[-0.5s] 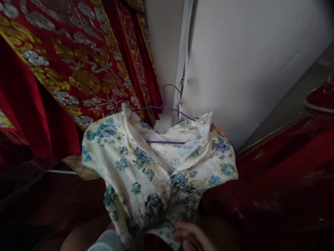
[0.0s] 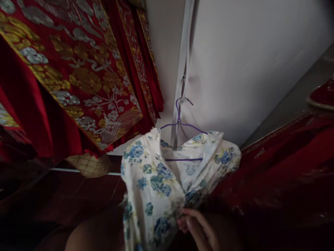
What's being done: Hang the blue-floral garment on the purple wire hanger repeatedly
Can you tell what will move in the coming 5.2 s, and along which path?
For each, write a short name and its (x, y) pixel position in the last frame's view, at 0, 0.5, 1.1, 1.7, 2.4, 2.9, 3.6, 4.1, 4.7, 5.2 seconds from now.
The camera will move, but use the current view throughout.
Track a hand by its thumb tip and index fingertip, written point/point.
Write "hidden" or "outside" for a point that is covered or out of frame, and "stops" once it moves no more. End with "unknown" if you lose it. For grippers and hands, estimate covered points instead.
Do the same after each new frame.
white blue-floral garment: hidden (155, 173) (156, 170) (160, 173) (172, 162) (170, 161) (163, 161) (172, 180) (172, 212) (174, 235)

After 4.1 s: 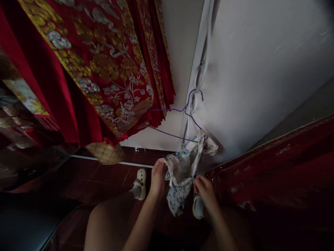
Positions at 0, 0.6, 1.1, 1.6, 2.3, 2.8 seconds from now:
white blue-floral garment: (183, 171) (185, 200) (189, 220) (189, 216) (170, 171) (169, 168)
purple wire hanger: (183, 120) (183, 120) (183, 120) (183, 120) (183, 120) (190, 126)
left hand: (165, 160)/(165, 163) (196, 186)/(198, 190) (180, 221)/(188, 193) (166, 221)/(165, 213) (146, 153)/(149, 153) (152, 136)/(149, 141)
right hand: (193, 180)/(195, 187) (197, 176)/(178, 185) (199, 209)/(188, 218) (212, 217)/(204, 207) (190, 141)/(196, 148) (189, 146)/(196, 154)

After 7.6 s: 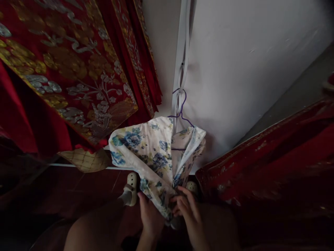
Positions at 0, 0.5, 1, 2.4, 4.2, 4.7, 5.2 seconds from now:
white blue-floral garment: (159, 162) (164, 159) (158, 158) (171, 160) (189, 184) (186, 209) (178, 198)
right hand: (180, 199)/(178, 189) (175, 189)/(176, 197) (169, 186)/(173, 195) (177, 132)/(178, 138) (192, 180)/(193, 183) (187, 167)/(184, 182) (199, 176)/(196, 169)

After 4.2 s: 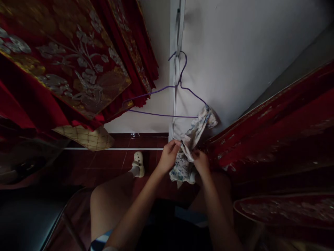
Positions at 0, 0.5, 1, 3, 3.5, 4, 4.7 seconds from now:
white blue-floral garment: (188, 155) (183, 171) (177, 164) (174, 141) (167, 135) (180, 132) (180, 130)
purple wire hanger: (176, 96) (176, 96) (176, 96) (173, 89) (171, 87) (175, 85) (188, 63)
left hand: (181, 144)/(181, 149) (191, 158)/(195, 151) (158, 161)/(149, 164) (146, 92)/(146, 91) (143, 89)/(143, 89) (148, 96)/(147, 97) (162, 74)/(164, 73)
right hand: (191, 152)/(192, 154) (185, 138)/(183, 152) (196, 143)/(194, 139) (203, 113)/(181, 121) unknown

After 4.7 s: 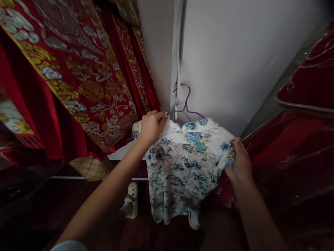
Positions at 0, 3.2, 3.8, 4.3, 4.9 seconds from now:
white blue-floral garment: (180, 162) (156, 155) (168, 152) (165, 147) (164, 146)
purple wire hanger: (185, 113) (171, 111) stops
right hand: (235, 138)/(230, 140) (183, 173)/(182, 185) (173, 169)/(173, 180) (172, 120)/(170, 126) (171, 139)/(172, 146)

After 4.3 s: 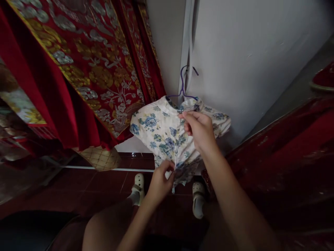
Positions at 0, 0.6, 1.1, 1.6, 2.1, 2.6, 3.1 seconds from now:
white blue-floral garment: (175, 138) (174, 138) (183, 153) (189, 185) (181, 168) (173, 151) (176, 155)
purple wire hanger: (183, 96) (183, 96) (183, 96) (183, 96) (183, 96) (183, 96) (190, 107)
left hand: (174, 171)/(176, 169) (152, 101)/(154, 106) (159, 143)/(162, 145) (198, 165)/(199, 154) (156, 160)/(151, 161) (147, 132)/(146, 139) (161, 112)/(162, 106)
right hand: (184, 110)/(181, 116) (180, 130)/(182, 137) (183, 151)/(185, 157) unknown

